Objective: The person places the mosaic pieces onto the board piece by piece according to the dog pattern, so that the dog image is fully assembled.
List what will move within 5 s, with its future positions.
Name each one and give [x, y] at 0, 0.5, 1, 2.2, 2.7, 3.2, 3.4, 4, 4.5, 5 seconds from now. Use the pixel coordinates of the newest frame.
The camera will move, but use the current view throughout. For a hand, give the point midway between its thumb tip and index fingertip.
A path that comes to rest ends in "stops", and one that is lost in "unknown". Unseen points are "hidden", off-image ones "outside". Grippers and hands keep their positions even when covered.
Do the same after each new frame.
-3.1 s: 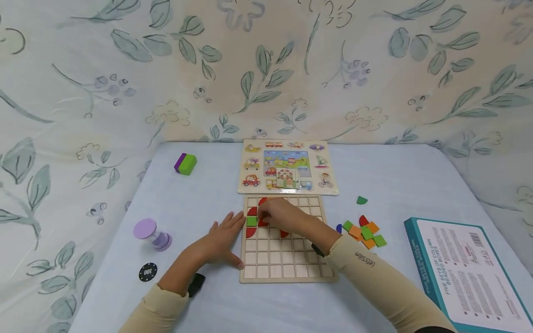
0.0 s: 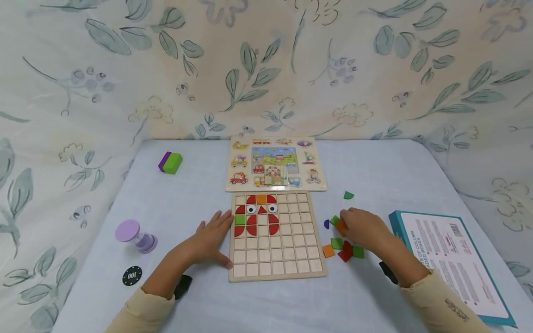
orange square tile: [341, 227] [279, 227] [263, 232] stops
light green square tile: [335, 221] [335, 221] [335, 221] [295, 222] [262, 243] stops
light green square tile: [353, 228] [353, 228] [353, 228] [353, 228] [353, 228] [351, 229] [350, 229] [263, 254] stops
right hand: [344, 230] [284, 229] [264, 233] [298, 229] [264, 245] [342, 229] [349, 234] [264, 260] [302, 243] [325, 244]

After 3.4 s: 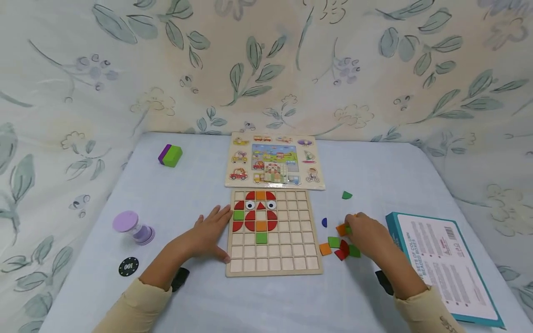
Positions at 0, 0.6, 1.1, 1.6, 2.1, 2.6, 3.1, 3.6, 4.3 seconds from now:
light green square tile: [348, 228] [261, 251] stops
light green square tile: [334, 242] [334, 242] [332, 239] [330, 237] [261, 267] stops
orange square tile: [325, 249] [325, 249] [325, 249] [325, 249] [325, 249] [325, 246] [325, 243] [274, 240] [274, 237]
right hand: [347, 233] [262, 257] [300, 241] [323, 243] [260, 272] [298, 253] [321, 246] [274, 242] [341, 236]

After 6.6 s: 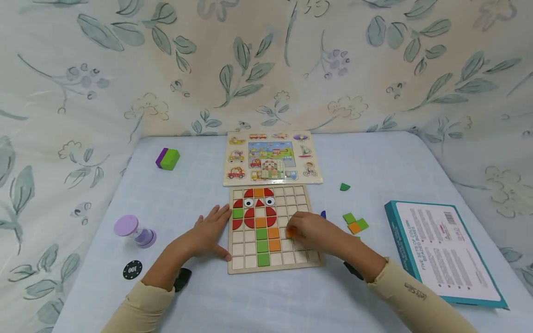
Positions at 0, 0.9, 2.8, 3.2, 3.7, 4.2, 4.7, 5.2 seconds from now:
orange square tile: [354, 228] [351, 227] [286, 243] stops
dark green quarter-circle tile: [345, 187] [345, 187] hidden [342, 185] [301, 218] [296, 232] stops
light green square tile: [349, 218] [349, 218] [349, 218] [349, 218] [349, 218] [349, 218] [340, 218] [333, 217]
right hand: [294, 235] [353, 233] [340, 190] [344, 190] [304, 217] [295, 231] [331, 219] [331, 227]

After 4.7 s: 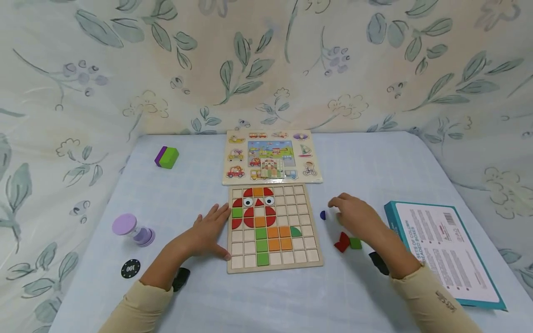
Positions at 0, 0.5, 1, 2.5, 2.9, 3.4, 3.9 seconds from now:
light green square tile: [338, 218] [333, 217] [298, 244] stops
light green square tile: [361, 222] [361, 222] [361, 222] [300, 256] stops
right hand: [331, 219] [331, 227] [300, 247] [302, 263] [323, 216] stops

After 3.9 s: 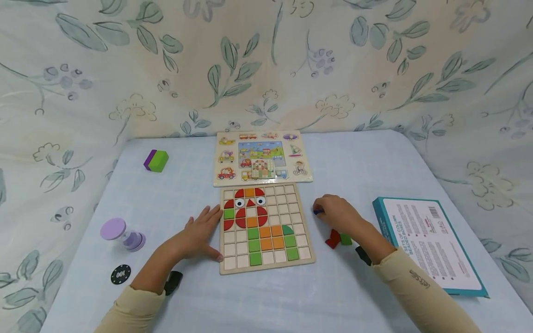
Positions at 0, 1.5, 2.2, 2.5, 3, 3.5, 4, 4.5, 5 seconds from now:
red quarter-circle tile: [335, 235] [330, 222] [271, 199] stops
light green square tile: [346, 240] [346, 240] [346, 240] [346, 240] [347, 238] [291, 211] [275, 211] stops
red quarter-circle tile: [331, 243] [331, 243] [331, 243] [331, 243] [331, 243] [331, 243] [333, 244] [335, 245] [295, 219]
right hand: [317, 215] [324, 227] [272, 202] [299, 209] [344, 244] [297, 217] [278, 214] [335, 250] [297, 224]

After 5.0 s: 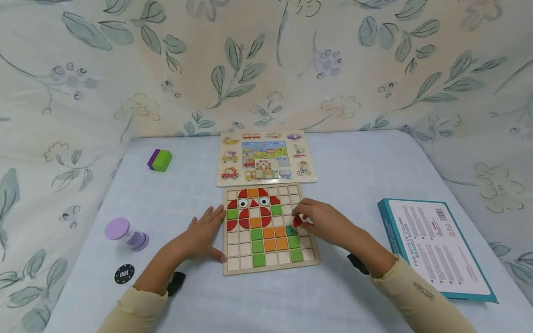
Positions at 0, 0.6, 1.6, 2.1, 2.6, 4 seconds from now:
red quarter-circle tile: [297, 221] [280, 220] stops
right hand: [300, 226] [279, 222] [275, 222] [275, 222] [303, 213] unknown

